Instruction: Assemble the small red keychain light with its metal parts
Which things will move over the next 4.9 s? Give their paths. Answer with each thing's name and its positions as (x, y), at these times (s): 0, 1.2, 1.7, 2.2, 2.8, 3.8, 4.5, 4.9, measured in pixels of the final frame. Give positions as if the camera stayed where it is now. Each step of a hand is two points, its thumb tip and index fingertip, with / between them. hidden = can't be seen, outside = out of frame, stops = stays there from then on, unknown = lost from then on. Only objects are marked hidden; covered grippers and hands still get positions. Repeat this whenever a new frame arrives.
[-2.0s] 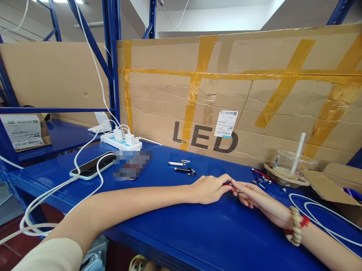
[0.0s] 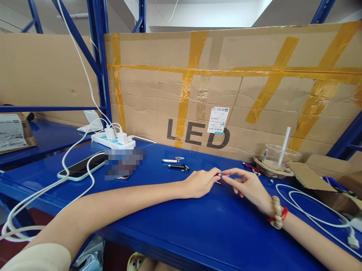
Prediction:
small red keychain light: (218, 175) (221, 183) (218, 180) (217, 178) (216, 180) (218, 174) stops
left hand: (220, 177)/(220, 179) (222, 186)/(222, 187) (221, 183)/(222, 181) (220, 181)/(221, 180) (220, 183)/(223, 180) (220, 175)/(218, 178) stops
right hand: (222, 176)/(221, 175) (225, 187)/(227, 191) (222, 183)/(224, 186) (223, 181)/(222, 181) (220, 182)/(222, 187) (223, 178)/(218, 174) (228, 177)/(223, 176) (226, 178)/(221, 177)

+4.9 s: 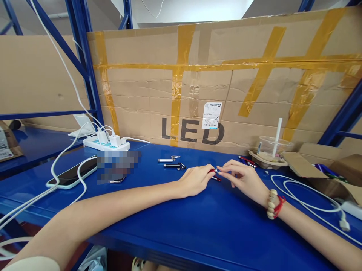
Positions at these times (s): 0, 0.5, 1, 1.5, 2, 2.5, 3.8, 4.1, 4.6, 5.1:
right hand: (221, 173)/(216, 173) (220, 176)/(219, 179) (217, 176)/(219, 180) (217, 175)/(221, 182) (217, 173)/(222, 182) (217, 173)/(222, 183) (220, 178)/(221, 181) (218, 178)/(219, 181) stops

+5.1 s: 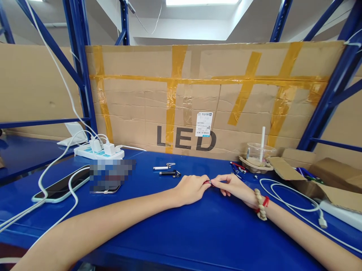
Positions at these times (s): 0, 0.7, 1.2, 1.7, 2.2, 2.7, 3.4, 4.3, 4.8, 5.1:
right hand: (211, 181)/(211, 188) (210, 180)/(214, 190) (209, 182)/(214, 190) (210, 186)/(215, 193) (209, 185)/(217, 194) (209, 186)/(216, 193) (209, 185)/(216, 193) (208, 185)/(213, 194) (208, 185)/(208, 182) (211, 185)/(211, 184)

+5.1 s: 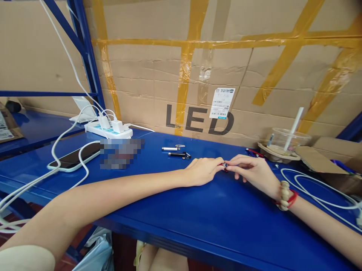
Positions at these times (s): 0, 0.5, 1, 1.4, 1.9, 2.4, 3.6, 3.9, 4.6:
left hand: (225, 166)/(223, 169) (226, 168)/(226, 172) (224, 167)/(226, 170) (226, 165)/(225, 169) (226, 164)/(223, 170) (226, 167)/(225, 171) (227, 168)/(230, 161) (226, 168)/(229, 165) (226, 169)/(227, 171)
right hand: (227, 168)/(225, 168) (231, 168)/(230, 170) (229, 166)/(228, 169) (229, 164)/(226, 165) (230, 164)/(226, 163) (230, 168)/(230, 170) (226, 161)/(231, 173) (225, 163)/(232, 174) (224, 167)/(234, 178)

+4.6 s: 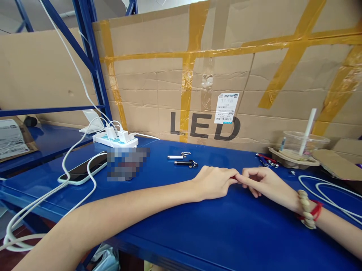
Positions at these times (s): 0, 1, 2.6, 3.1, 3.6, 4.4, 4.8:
small red keychain light: (234, 178) (229, 172) hidden hidden (213, 162) stops
left hand: (237, 179)/(238, 181) (228, 173)/(227, 173) (221, 175)/(216, 166) (223, 175)/(216, 167) (212, 165)/(211, 164) (216, 164)/(215, 162) (215, 165)/(214, 163)
right hand: (235, 177)/(246, 189) (231, 171)/(243, 182) (233, 169)/(238, 172) (229, 169)/(236, 175) (235, 168)/(238, 173) (215, 154)/(214, 159) (213, 157)/(212, 163)

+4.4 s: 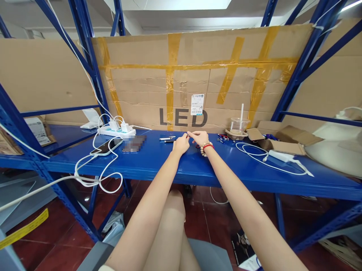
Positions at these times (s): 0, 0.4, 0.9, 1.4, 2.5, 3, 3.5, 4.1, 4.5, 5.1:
right hand: (188, 132)/(188, 136) (186, 133)/(187, 138) (188, 137)/(189, 142) (189, 137)/(190, 143) (189, 138)/(188, 137) (186, 137)/(186, 138) (185, 136)/(186, 137) (186, 136)/(185, 137) (185, 136)/(185, 138) (189, 134)/(189, 134)

